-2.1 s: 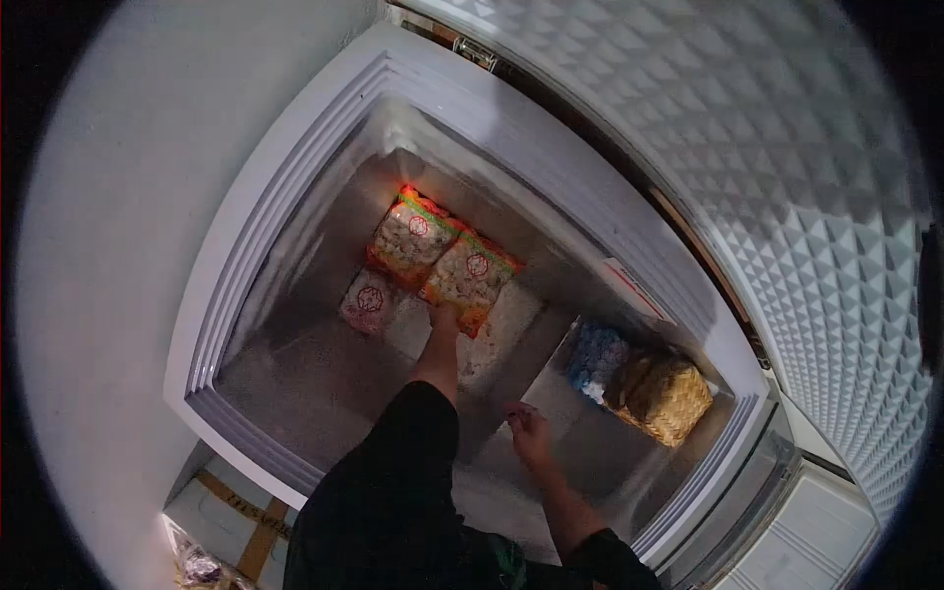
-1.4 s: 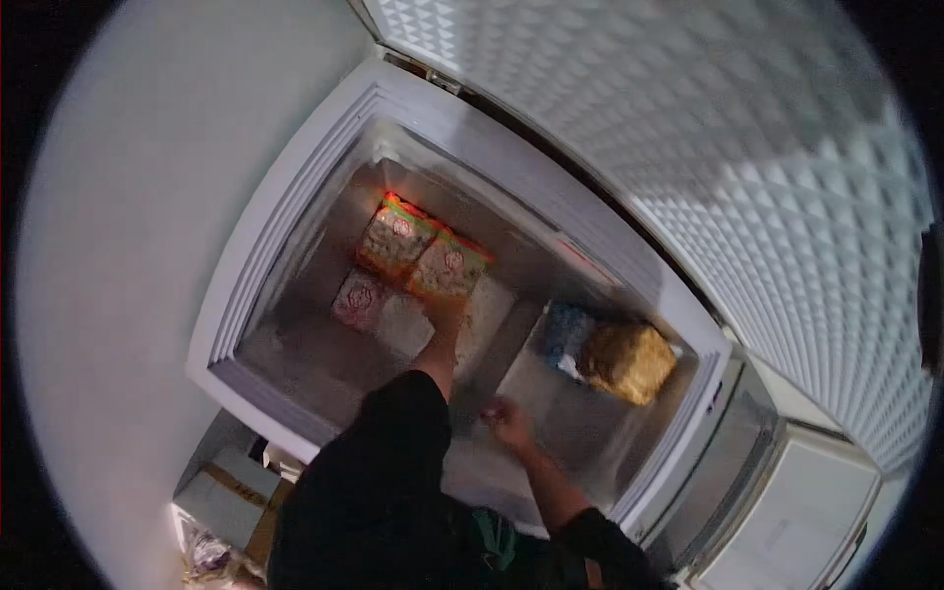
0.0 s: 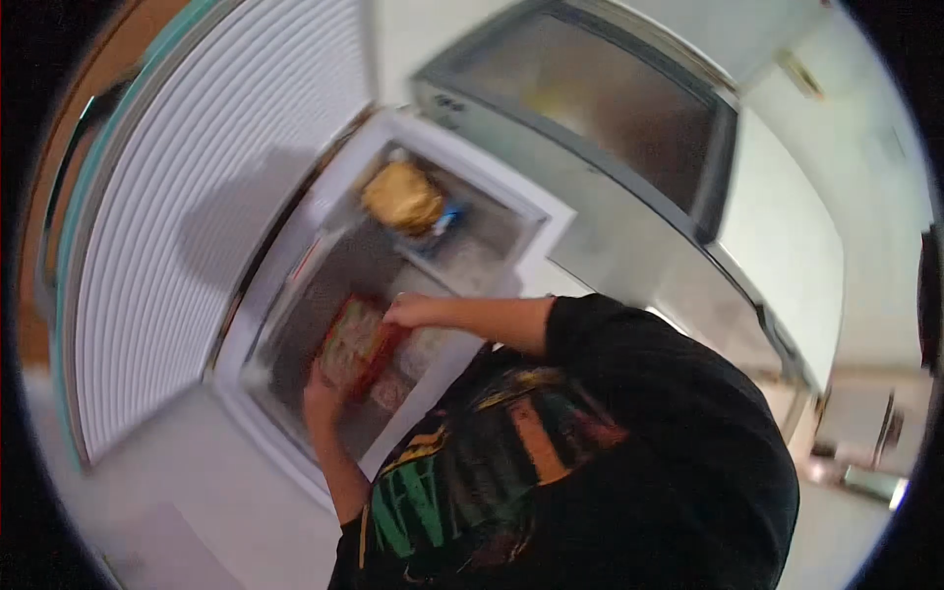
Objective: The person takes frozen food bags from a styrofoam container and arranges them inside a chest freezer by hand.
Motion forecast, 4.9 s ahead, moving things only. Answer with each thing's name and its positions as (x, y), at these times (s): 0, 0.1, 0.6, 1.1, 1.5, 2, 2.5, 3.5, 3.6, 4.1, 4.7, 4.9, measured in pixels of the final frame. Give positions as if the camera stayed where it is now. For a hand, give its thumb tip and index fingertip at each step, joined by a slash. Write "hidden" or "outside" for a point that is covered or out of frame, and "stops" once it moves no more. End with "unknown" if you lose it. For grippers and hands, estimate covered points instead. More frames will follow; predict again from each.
orange-edged bag of meatballs: hidden hidden (674, 411) (674, 411) (674, 411) (676, 415) (678, 416) (674, 422) (678, 425) (693, 421) (738, 323) (707, 255)
left hand: (349, 395)/(336, 376) (356, 361)/(348, 354) (531, 232)/(528, 235) (736, 363)/(732, 360) (702, 364)/(702, 363) (685, 376)/(683, 376) (685, 372)/(683, 372) (683, 376)/(682, 376) (688, 382)/(688, 382) (707, 386)/(707, 383) (764, 304)/(753, 297) (724, 237)/(712, 230)
right hand: (382, 320)/(387, 328) (409, 309)/(415, 310) (628, 297)/(615, 300) (687, 373)/(681, 374) (702, 398)/(696, 401) (686, 400)/(678, 414) (688, 403)/(681, 411) (689, 405)/(681, 413) (692, 410)/(683, 419) (711, 437)/(707, 439) (775, 356)/(772, 343) (759, 270)/(749, 256)

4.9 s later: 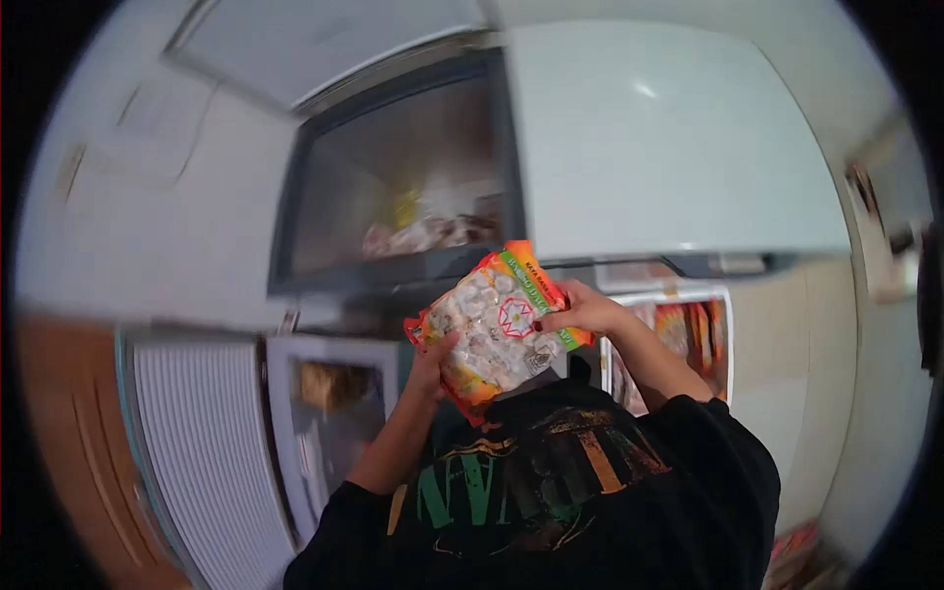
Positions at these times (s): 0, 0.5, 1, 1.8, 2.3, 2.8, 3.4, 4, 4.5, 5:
orange-edged bag of meatballs: (496, 326) (450, 343) (436, 358) (463, 371) (459, 372) (443, 371) (442, 371) (440, 368) (449, 365) (455, 371)
left hand: (459, 338)/(461, 319) (442, 371)/(436, 365) (440, 401)/(438, 391) (419, 351)/(428, 363) (411, 361)/(414, 365) (452, 383)/(453, 382) (451, 379)/(450, 380) (446, 380)/(448, 381) (437, 383)/(425, 396) (416, 353)/(424, 363)
right hand: (541, 330)/(528, 310) (454, 274)/(447, 297) (439, 344)/(430, 338) (461, 370)/(451, 356) (452, 366)/(441, 350) (439, 353)/(435, 348) (439, 354)/(433, 349) (437, 349)/(432, 336) (474, 348)/(474, 345) (477, 353)/(476, 346)

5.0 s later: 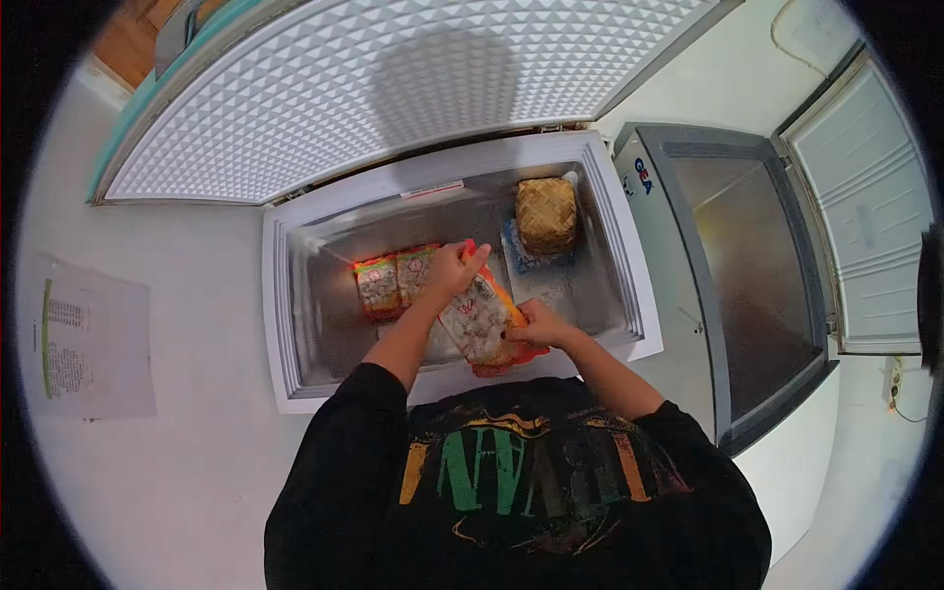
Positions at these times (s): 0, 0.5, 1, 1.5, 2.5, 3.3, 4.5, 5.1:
orange-edged bag of meatballs: (481, 314) (481, 290) (439, 297) (419, 278) (425, 279) (421, 280) (421, 280) hidden
left hand: (488, 250)/(470, 260) (442, 283)/(412, 272) (411, 314)/(431, 309) (405, 292)/(408, 296) (415, 290)/(416, 302) (440, 280)/(436, 278) (525, 338)/(521, 335) (685, 481)/(691, 477)
right hand: (509, 334)/(513, 328) (504, 311)/(503, 306) (447, 314)/(447, 313) (440, 298)/(443, 299) (480, 296)/(477, 298) (491, 304)/(492, 305) (553, 371)/(547, 370) (640, 485)/(638, 481)

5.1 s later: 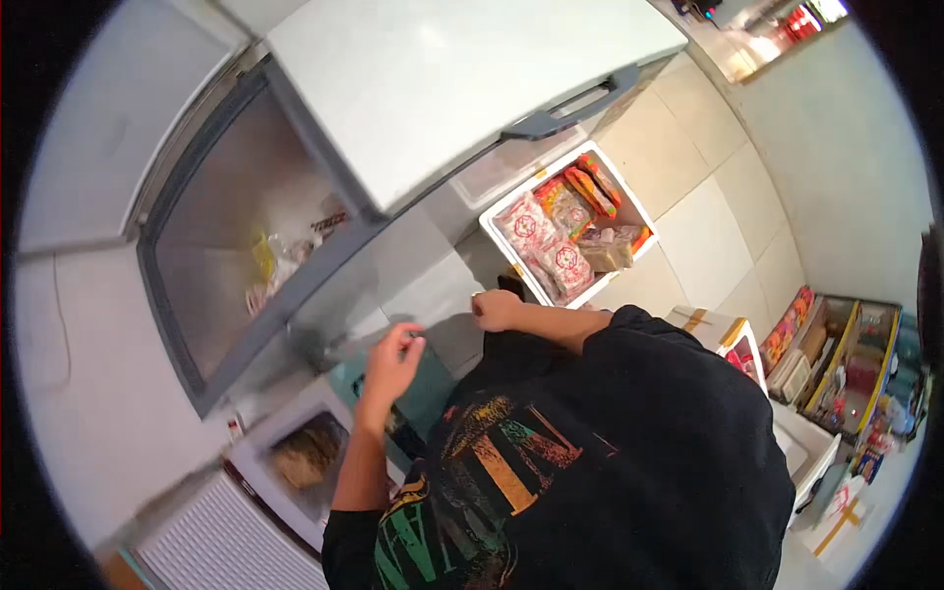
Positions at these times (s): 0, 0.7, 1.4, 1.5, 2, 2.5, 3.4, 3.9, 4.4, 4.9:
clear red-printed bag of white meatballs: (563, 265) (563, 265) (561, 265) (561, 266) (563, 273) (574, 261) (570, 266) (573, 263) (583, 257) (554, 267)
left hand: (418, 341)/(414, 328) (507, 232)/(505, 228) (573, 243)/(553, 230) (572, 244)/(554, 232) (566, 250)/(557, 235) (568, 231)/(566, 230) (550, 240)/(550, 241) (549, 246)/(550, 240) (562, 225)/(558, 225) (564, 237)/(562, 237)
right hand: (479, 321)/(480, 315) (568, 282)/(573, 284) (584, 259)/(603, 262) (585, 260)/(602, 265) (583, 263)/(591, 271) (572, 247)/(591, 217) (559, 239)/(573, 221) (559, 243)/(566, 226) (580, 244)/(585, 227) (598, 248)/(629, 243)

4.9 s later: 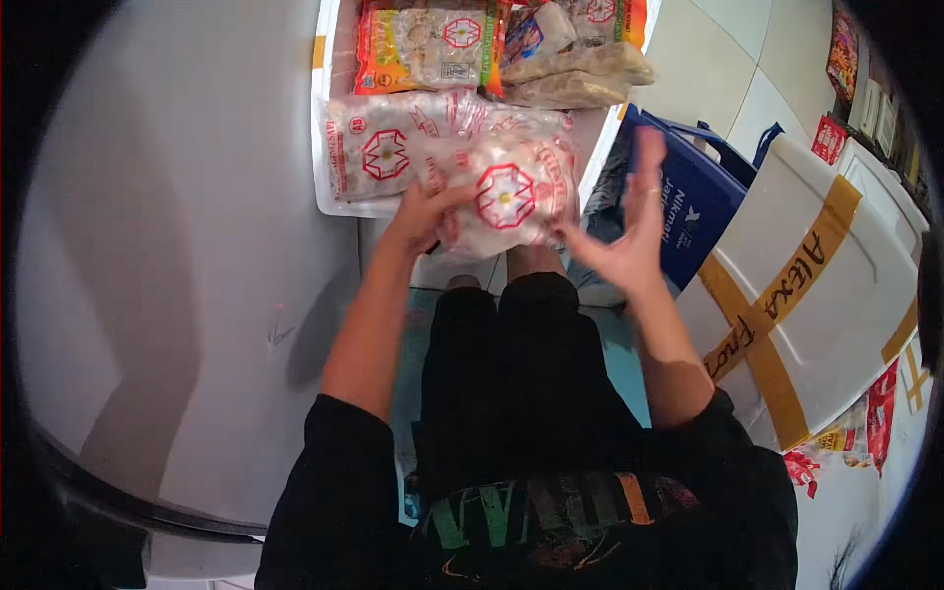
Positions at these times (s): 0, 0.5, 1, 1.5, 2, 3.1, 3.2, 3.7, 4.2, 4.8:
clear red-printed bag of white meatballs: (501, 192) (497, 222) (479, 225) (504, 221) (503, 209) (519, 145) (520, 143) (533, 151) hidden hidden
clear red-printed bag of white meatballs: (386, 146) (386, 146) (386, 146) (386, 146) (386, 146) (398, 120) (385, 115) (366, 235) hidden outside
left hand: (471, 194)/(469, 176) (463, 227)/(446, 180) (450, 222)/(415, 163) (487, 230)/(452, 165) (484, 223)/(443, 150) (386, 160)/(365, 118) (370, 161)/(341, 131) (348, 246)/(326, 218) unknown
right hand: (565, 220)/(636, 140) (536, 233)/(537, 189) (515, 258)/(524, 219) (533, 247)/(538, 218) (528, 248)/(550, 218) (559, 164)/(577, 163) (555, 164)/(586, 167) (529, 241)/(598, 121) unknown

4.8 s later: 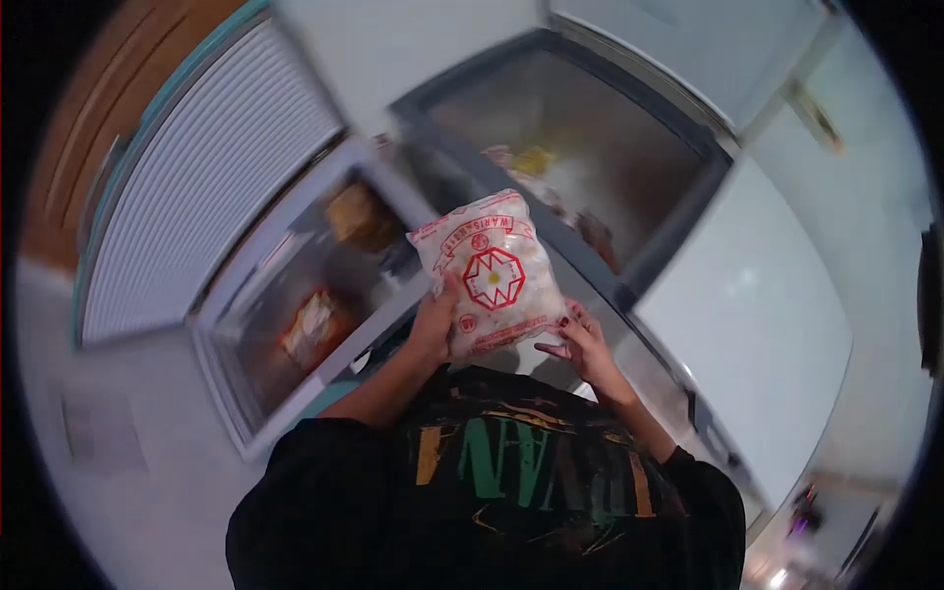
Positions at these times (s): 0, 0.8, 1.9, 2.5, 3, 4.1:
clear red-printed bag of white meatballs: (491, 274) (465, 296) (475, 295) (407, 367) (416, 379) (414, 382)
left hand: (452, 273)/(469, 270) (457, 318)/(461, 315) (460, 311)/(477, 314) (416, 371)/(415, 381) (429, 390)/(426, 398) (446, 381)/(432, 372)
right hand: (562, 322)/(556, 298) (507, 313)/(509, 310) (496, 278)/(501, 281) (511, 341)/(512, 344) (470, 323)/(468, 324) (490, 341)/(494, 341)

